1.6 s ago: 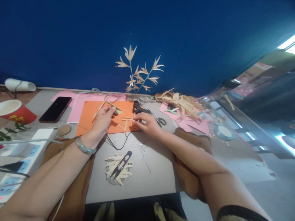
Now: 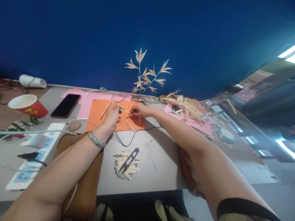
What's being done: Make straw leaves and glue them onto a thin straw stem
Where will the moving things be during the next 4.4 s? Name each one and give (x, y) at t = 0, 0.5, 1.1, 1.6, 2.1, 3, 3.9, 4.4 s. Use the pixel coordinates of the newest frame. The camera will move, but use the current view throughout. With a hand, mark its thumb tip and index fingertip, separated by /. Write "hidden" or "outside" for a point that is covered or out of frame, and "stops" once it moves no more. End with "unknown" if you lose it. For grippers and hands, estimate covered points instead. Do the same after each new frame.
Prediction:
left hand: (120, 107)/(120, 109) (120, 107)/(119, 109) (119, 106)/(119, 108) (118, 106)/(119, 107) (120, 107)/(119, 107) (120, 108)/(120, 106) (123, 117)/(127, 116) (125, 119)/(126, 117)
right hand: (132, 115)/(132, 116) (131, 107)/(131, 108) (128, 109)/(128, 110) (126, 110)/(127, 111) (128, 122)/(129, 121) (134, 128)/(136, 128) (132, 109)/(133, 107) (135, 108)/(138, 110)

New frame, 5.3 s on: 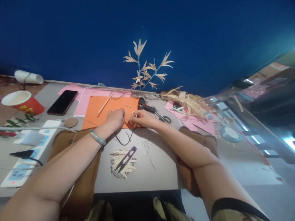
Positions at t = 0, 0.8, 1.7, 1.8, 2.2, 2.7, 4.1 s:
left hand: (122, 117)/(123, 116) (122, 115)/(125, 115) (125, 118)/(128, 116) (128, 120)/(129, 118) (133, 120)/(129, 122) (127, 120)/(129, 120) (132, 108)/(131, 106)
right hand: (129, 120)/(131, 122) (133, 119)/(129, 116) (134, 121)/(134, 120) (134, 119)/(132, 116) (134, 113)/(132, 113) (144, 98)/(141, 99) (130, 122)/(131, 122)

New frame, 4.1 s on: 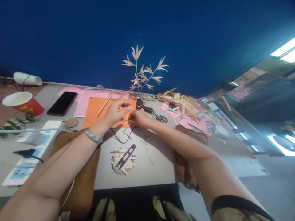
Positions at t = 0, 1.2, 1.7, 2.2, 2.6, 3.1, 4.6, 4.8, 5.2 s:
black-handled scissors: (159, 117) (159, 117) (159, 117) hidden hidden hidden (175, 119) (163, 126) (145, 125)
pale straw leaf piece: hidden (130, 111) (130, 109) (138, 101) (137, 103) (128, 107) stops
left hand: (131, 107)/(130, 106) (133, 112)/(130, 115) (129, 105)/(126, 110) (127, 103)/(126, 108) (137, 113)/(134, 119) (130, 108)/(129, 111) (128, 107)/(127, 109) (128, 106)/(126, 109) (127, 105)/(126, 108)
right hand: (129, 121)/(130, 121) (128, 116)/(129, 117) (131, 114)/(131, 109) (139, 103)/(142, 106) (140, 106)/(141, 109) (137, 112)/(139, 116) (175, 119)/(180, 120) (158, 128)/(165, 126) (141, 131)/(149, 128)

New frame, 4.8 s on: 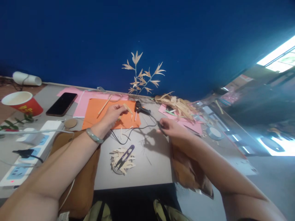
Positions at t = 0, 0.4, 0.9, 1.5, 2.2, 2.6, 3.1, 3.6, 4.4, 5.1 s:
black-handled scissors: (161, 127) (144, 126) (141, 125) (141, 125) (141, 124) (140, 124) (140, 124) (139, 123) (139, 123) (166, 122)
pale straw leaf piece: (128, 109) (127, 108) (127, 108) (127, 109) (127, 109) (128, 109) (129, 110) (130, 111) (129, 111) (125, 120)
left hand: (128, 108)/(126, 110) (127, 106)/(125, 109) (127, 107)/(126, 109) (126, 107)/(126, 110) (127, 107)/(126, 110) (128, 107)/(127, 110) (129, 109)/(129, 112) (130, 110)/(128, 111) (130, 111)/(127, 112) (126, 119)/(127, 119)
right hand: (156, 129)/(162, 127) (140, 131)/(147, 129) (136, 129)/(144, 127) (135, 128)/(144, 127) (137, 128)/(145, 127) (136, 128)/(144, 127) (138, 127)/(145, 126) (135, 127)/(143, 126) (136, 124)/(140, 129) (166, 122)/(172, 124)

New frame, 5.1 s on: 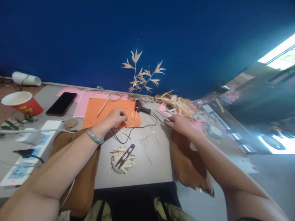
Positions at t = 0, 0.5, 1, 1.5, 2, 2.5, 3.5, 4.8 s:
pale straw leaf piece: (125, 120) (125, 122) (128, 119) (122, 110) hidden hidden (131, 119) (133, 116)
left hand: (127, 119)/(127, 118) (125, 118)/(125, 119) (128, 116)/(126, 116) (121, 108)/(121, 108) (124, 112)/(121, 108) (123, 114)/(123, 112) (133, 120)/(131, 123) (134, 115)/(131, 120)
right hand: (167, 121)/(172, 123) (163, 121)/(166, 118) (128, 118)/(127, 118) (131, 112)/(131, 115) (133, 117)/(129, 117) (133, 125)/(132, 125) (133, 121)/(134, 124) (134, 114)/(138, 118)

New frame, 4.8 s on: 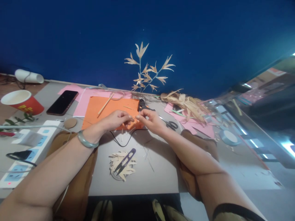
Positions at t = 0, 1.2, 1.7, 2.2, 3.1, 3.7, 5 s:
left hand: (135, 118)/(132, 123) (134, 115)/(130, 118) (134, 115)/(129, 119) (137, 120)/(134, 120) (138, 117)/(134, 117) (136, 116)/(135, 117) (138, 117)/(134, 119)
right hand: (136, 116)/(140, 120) (137, 113)/(140, 117) (135, 122)/(132, 122) (135, 117)/(137, 118) stops

